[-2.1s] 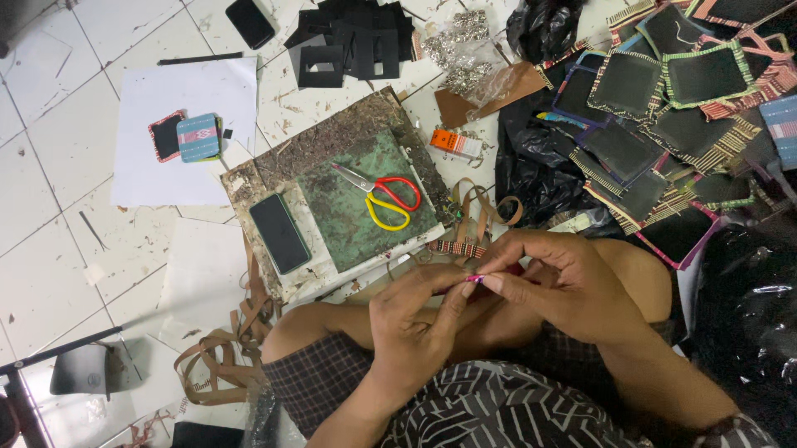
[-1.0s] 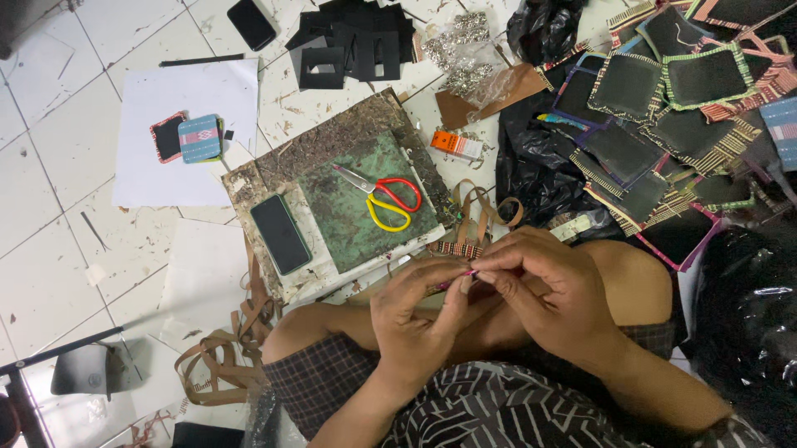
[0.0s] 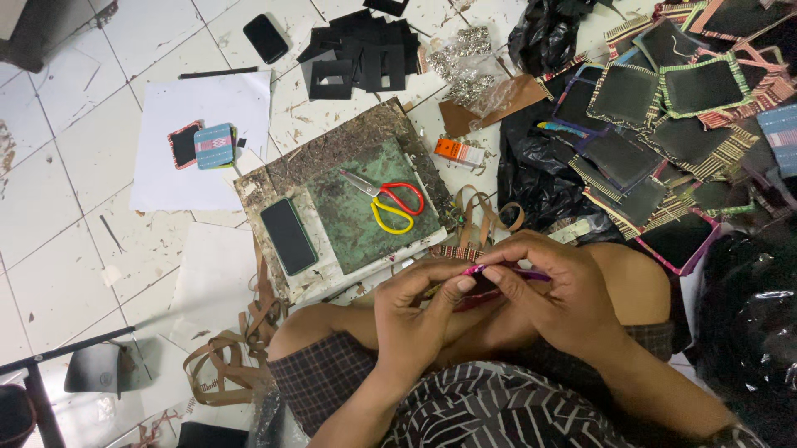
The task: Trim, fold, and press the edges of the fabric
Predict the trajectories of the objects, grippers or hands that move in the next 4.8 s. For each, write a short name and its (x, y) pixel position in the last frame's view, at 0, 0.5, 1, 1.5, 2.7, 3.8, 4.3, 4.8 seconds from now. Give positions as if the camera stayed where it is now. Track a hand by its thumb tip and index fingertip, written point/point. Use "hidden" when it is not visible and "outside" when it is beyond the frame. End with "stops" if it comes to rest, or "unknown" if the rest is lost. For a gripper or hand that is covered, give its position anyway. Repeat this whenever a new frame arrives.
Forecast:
pink patterned fabric panel with black backing: (482, 281) (492, 295) (511, 319) (508, 329) (450, 303) (429, 289) (443, 293) (454, 287)
left hand: (469, 277)/(473, 269) (481, 286)/(474, 269) (497, 306)/(491, 287) (488, 312)/(492, 302) (440, 296)/(437, 291) (349, 258)/(400, 238) (385, 278)/(396, 249) (424, 298)/(401, 286)
right hand: (491, 271)/(481, 264) (502, 280)/(499, 266) (514, 295)/(519, 280) (512, 309)/(521, 288) (454, 298)/(468, 278) (471, 300)/(485, 267) (489, 285)/(499, 255) (474, 285)/(454, 286)

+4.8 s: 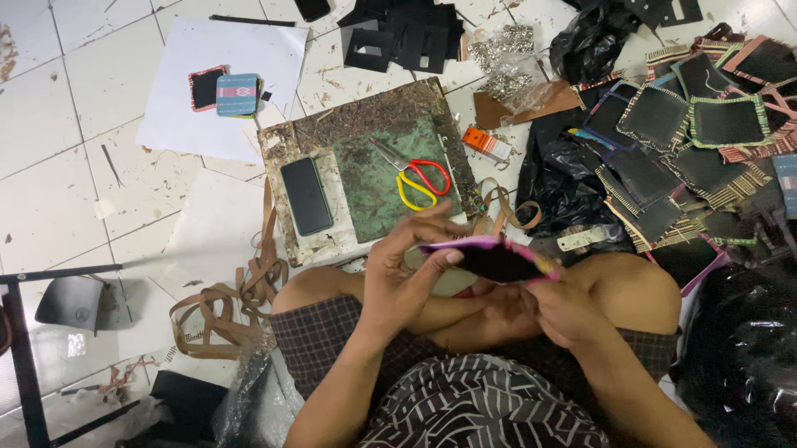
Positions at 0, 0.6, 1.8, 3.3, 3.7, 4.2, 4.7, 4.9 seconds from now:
pink patterned fabric panel with black backing: (492, 260) (495, 263) (507, 281) (507, 279) (510, 277) (503, 278) (508, 286) (509, 285)
left hand: (472, 261)/(450, 246) (485, 260)/(491, 254) (473, 272)/(499, 269) (487, 277)/(498, 277) (492, 279)/(495, 275) (497, 274)/(501, 272) (502, 276)/(505, 276) (505, 278)/(508, 278)
right hand: (504, 264)/(482, 264) (502, 268)/(497, 245) (523, 284)/(508, 273) (508, 282)/(510, 272) (508, 283)/(509, 274) (518, 280)/(506, 268) (515, 288)/(507, 279) (514, 282)/(510, 274)

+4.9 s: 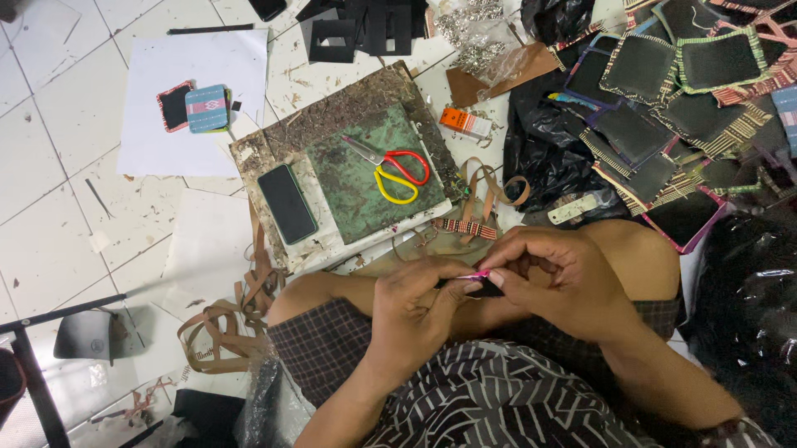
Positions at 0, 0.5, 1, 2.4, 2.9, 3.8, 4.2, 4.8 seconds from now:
left hand: (475, 276)/(479, 275) (472, 264)/(468, 258) (474, 271)/(478, 270) (475, 275)/(480, 276) (480, 278)/(478, 275) (471, 279)/(477, 273) (465, 263)/(467, 266) (477, 271)/(476, 266)
right hand: (487, 278)/(482, 269) (491, 274)/(491, 269) (493, 271)/(484, 265) (492, 274)/(489, 278) (490, 275)/(484, 277) (490, 275)/(489, 271) (487, 274)/(478, 242) (494, 268)/(490, 265)

